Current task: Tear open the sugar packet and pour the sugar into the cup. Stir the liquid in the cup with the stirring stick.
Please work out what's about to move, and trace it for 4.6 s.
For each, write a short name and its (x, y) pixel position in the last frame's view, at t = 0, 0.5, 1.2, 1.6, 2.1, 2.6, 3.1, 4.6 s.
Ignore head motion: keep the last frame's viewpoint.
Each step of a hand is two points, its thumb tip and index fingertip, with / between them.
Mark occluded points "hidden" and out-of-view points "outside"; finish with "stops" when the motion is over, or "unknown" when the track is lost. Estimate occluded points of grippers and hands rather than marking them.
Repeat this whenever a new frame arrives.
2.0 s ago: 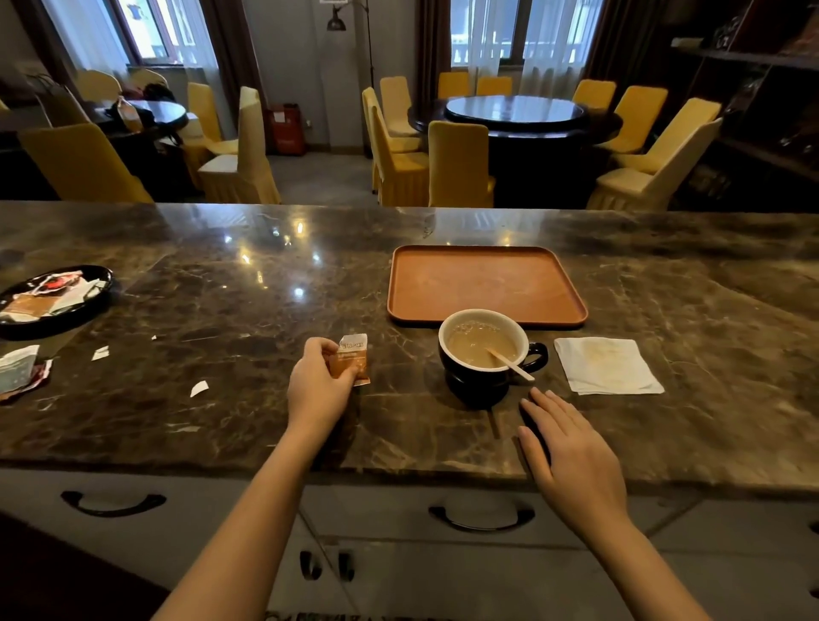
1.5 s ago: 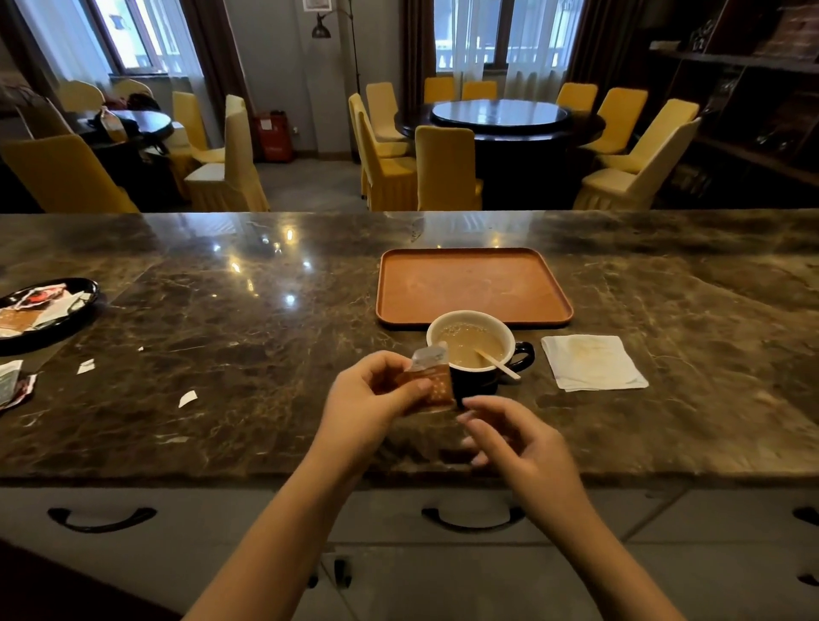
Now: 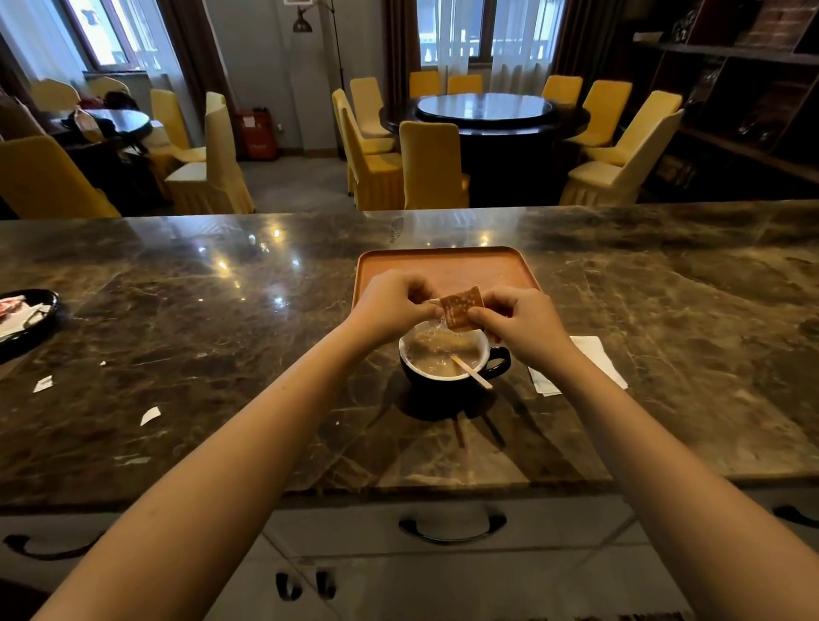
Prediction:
orange and white sugar packet: (458, 309) (464, 298) (457, 277) (413, 276) (336, 293) (314, 327) (323, 379) (324, 389)
wooden stirring stick: (471, 371) (471, 371) (471, 371) (471, 371) (471, 371) (471, 371) (471, 371) (475, 350)
left hand: (444, 311)/(440, 309) (446, 292)/(446, 294) (452, 261)/(449, 257) (407, 257)/(408, 255) (321, 276)/(333, 269) (297, 320)/(306, 309) (313, 369)/(315, 366) (411, 414)/(394, 368)
right hand: (467, 308)/(463, 307) (477, 304)/(469, 304) (467, 281)/(463, 277) (426, 262)/(425, 260) (348, 291)/(347, 290) (326, 325)/(323, 323) (444, 343)/(434, 321) (497, 330)/(481, 341)

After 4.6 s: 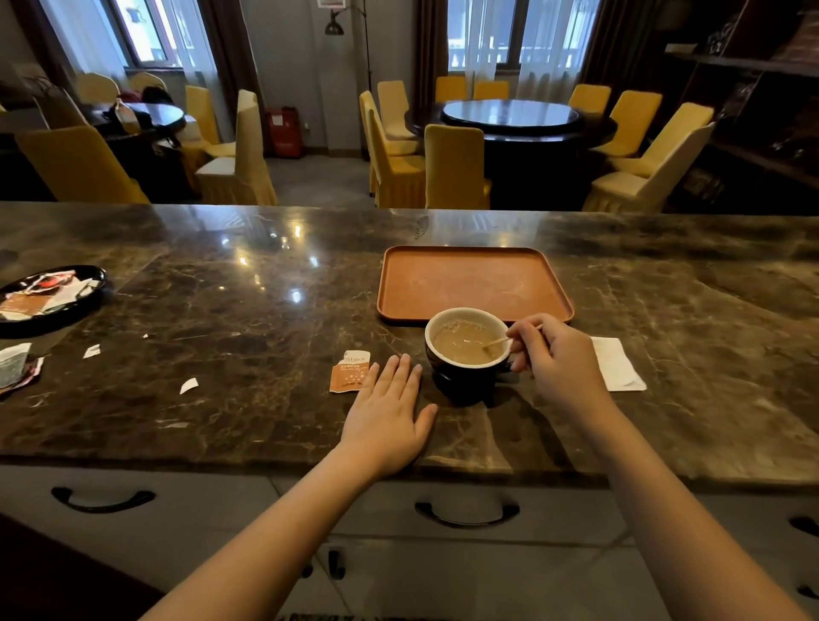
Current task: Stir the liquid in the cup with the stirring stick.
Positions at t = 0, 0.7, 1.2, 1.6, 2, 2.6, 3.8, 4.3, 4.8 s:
wooden stirring stick: (499, 341) (504, 331) (485, 341) (494, 329) (483, 345) (481, 336) (512, 318) (516, 320) (533, 326)
right hand: (522, 322)/(505, 332) (525, 300)/(511, 317) (494, 311)/(484, 331) (512, 299)/(500, 316) (505, 318)/(490, 334) (500, 318)/(487, 327) (543, 304)/(527, 309) (539, 310)/(526, 307) (559, 322)/(545, 307)

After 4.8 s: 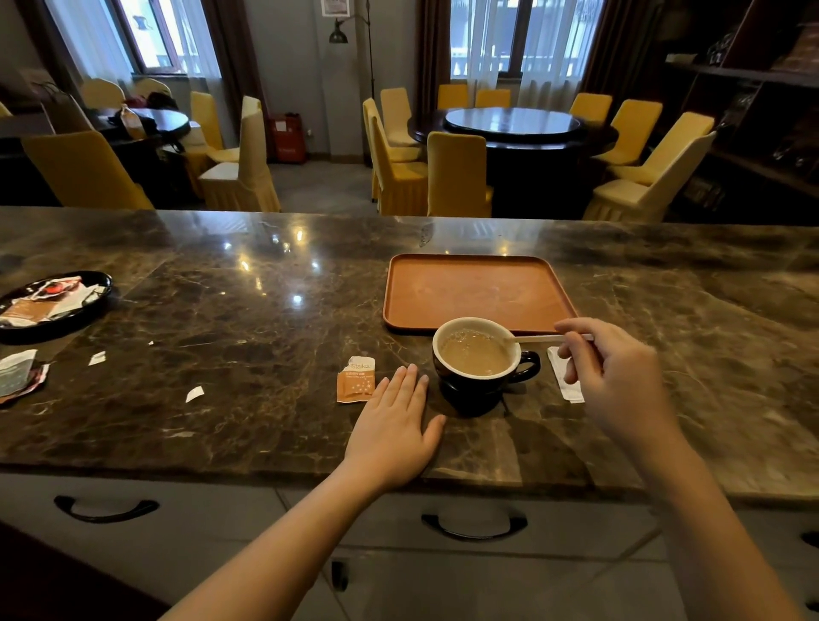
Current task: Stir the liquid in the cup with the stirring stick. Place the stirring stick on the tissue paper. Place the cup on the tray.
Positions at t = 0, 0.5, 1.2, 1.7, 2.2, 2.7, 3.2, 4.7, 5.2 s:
wooden stirring stick: (543, 338) (651, 364) (637, 395) (635, 395) (634, 398) (623, 375) hidden hidden hidden
black cup with white interior: (476, 361) (476, 361) (476, 361) (476, 361) (476, 361) (476, 361) (475, 359) (469, 272) (470, 271)
left hand: (442, 411)/(426, 364) (442, 411)/(427, 365) (442, 411)/(428, 366) (443, 411)/(427, 367) (443, 408)/(428, 365) (443, 393)/(431, 358) (450, 396)/(433, 356) stops
right hand: (569, 334)/(555, 319) (682, 370)/(670, 357) (654, 426)/(652, 419) (658, 432)/(661, 432) (657, 434)/(659, 422) (516, 362)/(511, 338) (516, 360)/(513, 370) (502, 273)/(504, 283) (501, 270)/(502, 281)

